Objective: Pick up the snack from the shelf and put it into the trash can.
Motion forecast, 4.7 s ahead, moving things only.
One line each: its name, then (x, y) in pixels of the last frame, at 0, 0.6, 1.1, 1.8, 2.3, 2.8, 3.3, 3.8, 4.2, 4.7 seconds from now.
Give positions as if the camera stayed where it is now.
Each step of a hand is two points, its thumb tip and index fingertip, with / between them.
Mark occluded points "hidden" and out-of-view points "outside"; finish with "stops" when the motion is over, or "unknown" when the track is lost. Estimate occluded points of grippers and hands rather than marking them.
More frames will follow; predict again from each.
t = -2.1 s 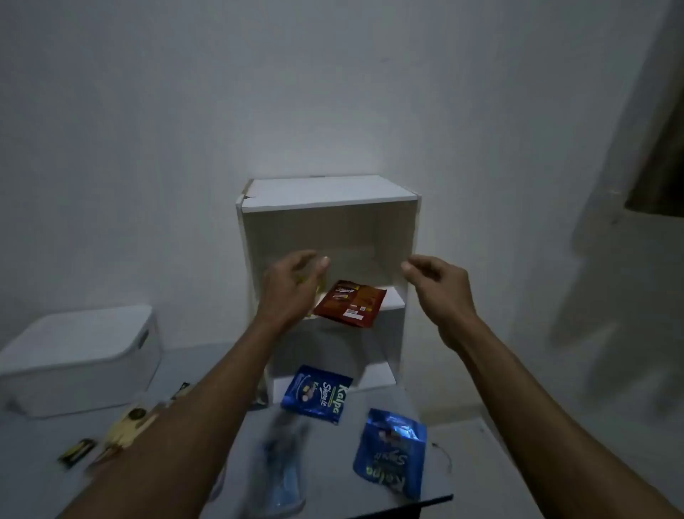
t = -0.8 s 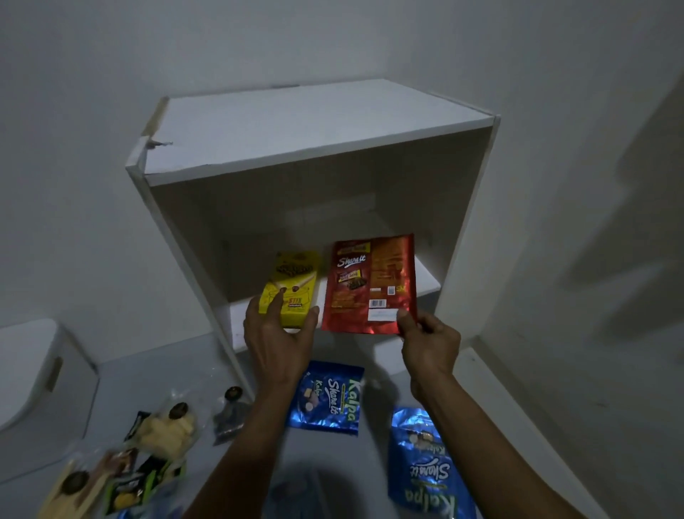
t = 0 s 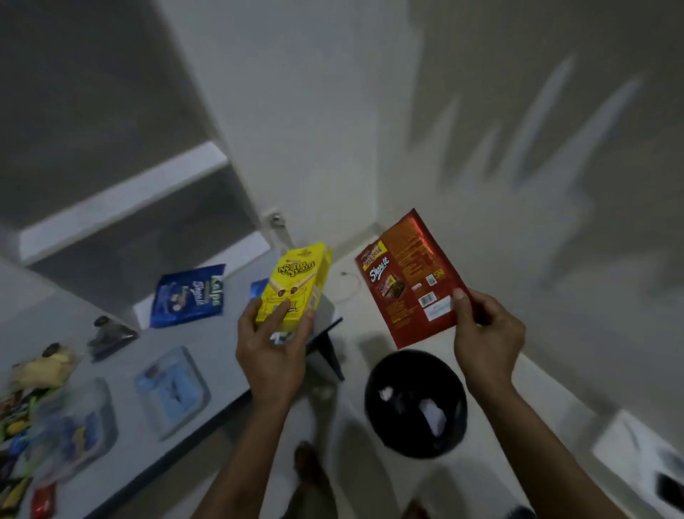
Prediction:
red snack pouch: (413, 278) (456, 401) (427, 407) stops
yellow snack box: (295, 285) (393, 380) (405, 411) stops
blue Kalpa snack pouch: (188, 295) (188, 295) (188, 295) (188, 295) (188, 295) (192, 294) (196, 289) (271, 276) (396, 331) (420, 363)
blue Kalpa snack pouch: (260, 289) (260, 289) (260, 289) (260, 289) (260, 289) (282, 311) (274, 311) (374, 306) (465, 364) (456, 393)
left hand: (308, 315)/(289, 303) (419, 385)/(410, 379) (425, 392)/(411, 375) (321, 346)/(304, 338) (186, 313)/(178, 313) (178, 297)/(161, 314) (167, 297)/(162, 296) (257, 289)/(259, 289) (381, 334)/(380, 337) (410, 365)/(403, 364)
right hand: (461, 289)/(457, 289) (490, 394)/(489, 395) (463, 388)/(473, 389) (398, 323)/(402, 319) (293, 285)/(306, 282) (286, 279)/(312, 273) (291, 278)/(298, 278) (405, 277)/(406, 283) (494, 340)/(491, 347) (473, 375)/(475, 379)

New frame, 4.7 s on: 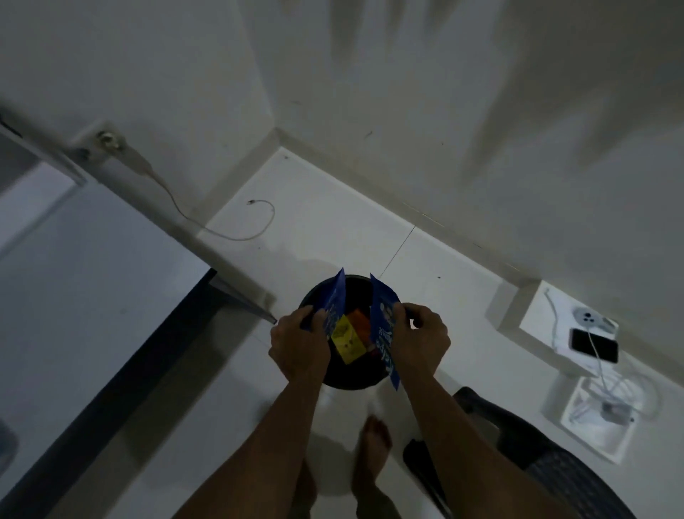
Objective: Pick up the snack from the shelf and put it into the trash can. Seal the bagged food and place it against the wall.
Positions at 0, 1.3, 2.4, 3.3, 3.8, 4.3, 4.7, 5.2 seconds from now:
blue Kalpa snack pouch: (335, 303) outside hidden hidden hidden hidden hidden hidden
blue Kalpa snack pouch: (384, 326) outside hidden hidden hidden hidden hidden hidden
left hand: (321, 309)/(313, 309) outside outside outside unknown
right hand: (400, 303)/(403, 307) outside outside outside unknown

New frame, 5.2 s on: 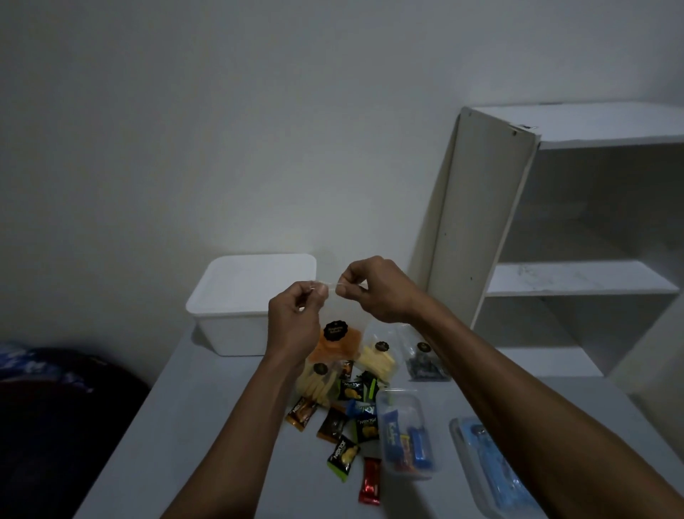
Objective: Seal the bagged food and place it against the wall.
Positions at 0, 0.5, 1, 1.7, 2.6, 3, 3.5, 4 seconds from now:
clear bag of orange snacks: (336, 332) (341, 332) (339, 326) (347, 317) (357, 327) (358, 331) (355, 340) (343, 350)
left hand: (323, 286)/(329, 289) (330, 287)/(333, 288) (330, 287)/(332, 287) (325, 282)/(326, 282) (346, 282)/(350, 283) (343, 289)/(353, 309) (343, 293)/(352, 302) (340, 313)/(346, 329)
right hand: (336, 286)/(340, 290) (348, 287)/(351, 292) (357, 284)/(361, 293) (370, 277)/(374, 282) (360, 285)/(367, 298) (356, 294)/(355, 305) (355, 299)/(354, 314) (352, 315)/(350, 329)

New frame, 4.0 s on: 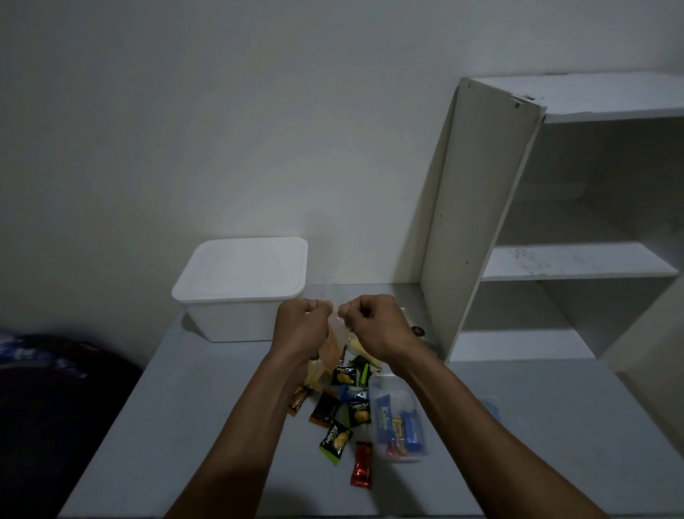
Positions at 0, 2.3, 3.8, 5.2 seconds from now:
clear bag of orange snacks: (330, 340) (345, 259) (331, 264) hidden
clear bag of thin yellow sticks: (314, 373) hidden (308, 335) (355, 260)
left hand: (328, 301)/(334, 318) (328, 254)/(324, 256) (299, 345)/(301, 346) (345, 239)/(348, 239)
right hand: (341, 303)/(339, 318) (355, 252)/(359, 253) (319, 340)/(325, 338) (351, 242)/(356, 239)

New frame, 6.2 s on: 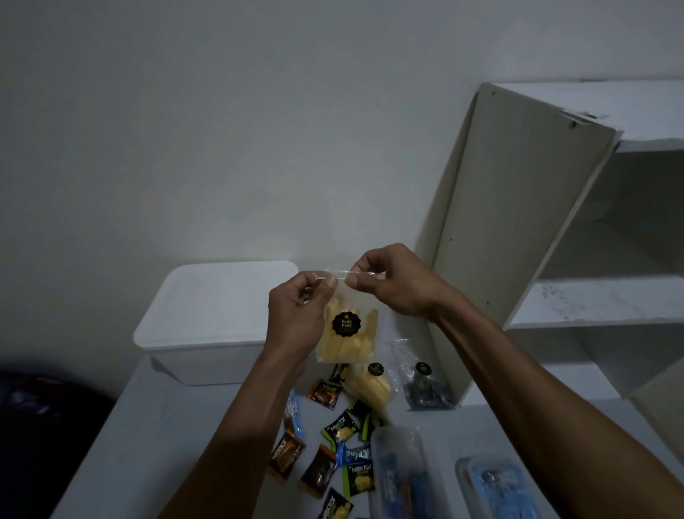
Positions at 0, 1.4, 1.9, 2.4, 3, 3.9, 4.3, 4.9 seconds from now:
clear bag of thin yellow sticks: (347, 321) (341, 314) (345, 301) (345, 318) (335, 313) (339, 323) (323, 341) (351, 364)
left hand: (331, 277)/(335, 278) (325, 271)/(327, 271) (317, 267)/(315, 267) (331, 269)/(326, 269) (324, 282)/(329, 292) (323, 292)/(326, 298) (304, 302)/(307, 302) (325, 324)/(327, 322)
right hand: (346, 276)/(351, 282) (363, 273)/(369, 276) (374, 264)/(377, 269) (349, 275)/(354, 282) (345, 295)/(346, 307) (350, 304)/(350, 318) (348, 313)/(352, 314) (381, 334)/(382, 337)

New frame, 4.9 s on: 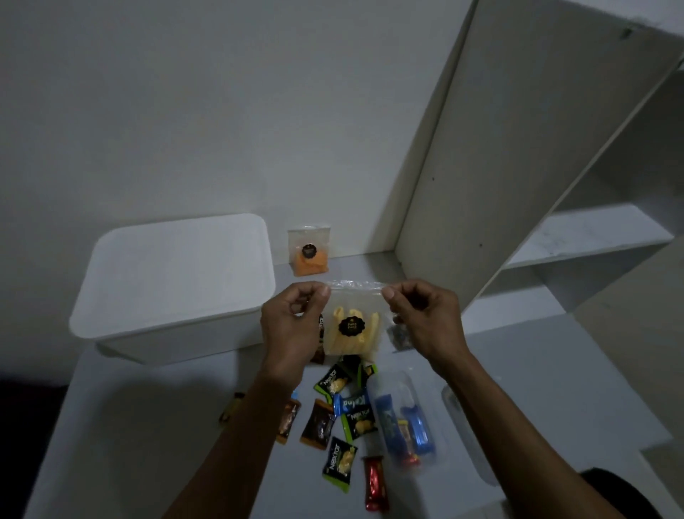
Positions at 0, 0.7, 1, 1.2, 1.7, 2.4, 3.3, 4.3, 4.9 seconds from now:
clear bag of thin yellow sticks: (352, 322) (362, 250) (358, 247) (359, 245) (358, 244) (358, 244) (358, 244) hidden hidden
clear bag of thick yellow sticks: (356, 329) (356, 329) (356, 329) (356, 329) (356, 329) (356, 329) (351, 324) (354, 311) (337, 316)
left hand: (326, 287)/(327, 284) (346, 231)/(348, 230) (344, 229)/(343, 230) (345, 225)/(344, 227) (343, 236)/(339, 243) (352, 296)/(355, 304) (320, 275)/(324, 275) (331, 248)/(343, 253) (324, 255)/(332, 255)
right hand: (388, 290)/(387, 292) (382, 225)/(383, 229) (377, 226)/(379, 227) (377, 223)/(379, 225) (383, 237)/(386, 239) (385, 298)/(396, 286) (377, 274)/(375, 276) (342, 250)/(352, 255) (346, 260)/(355, 264)

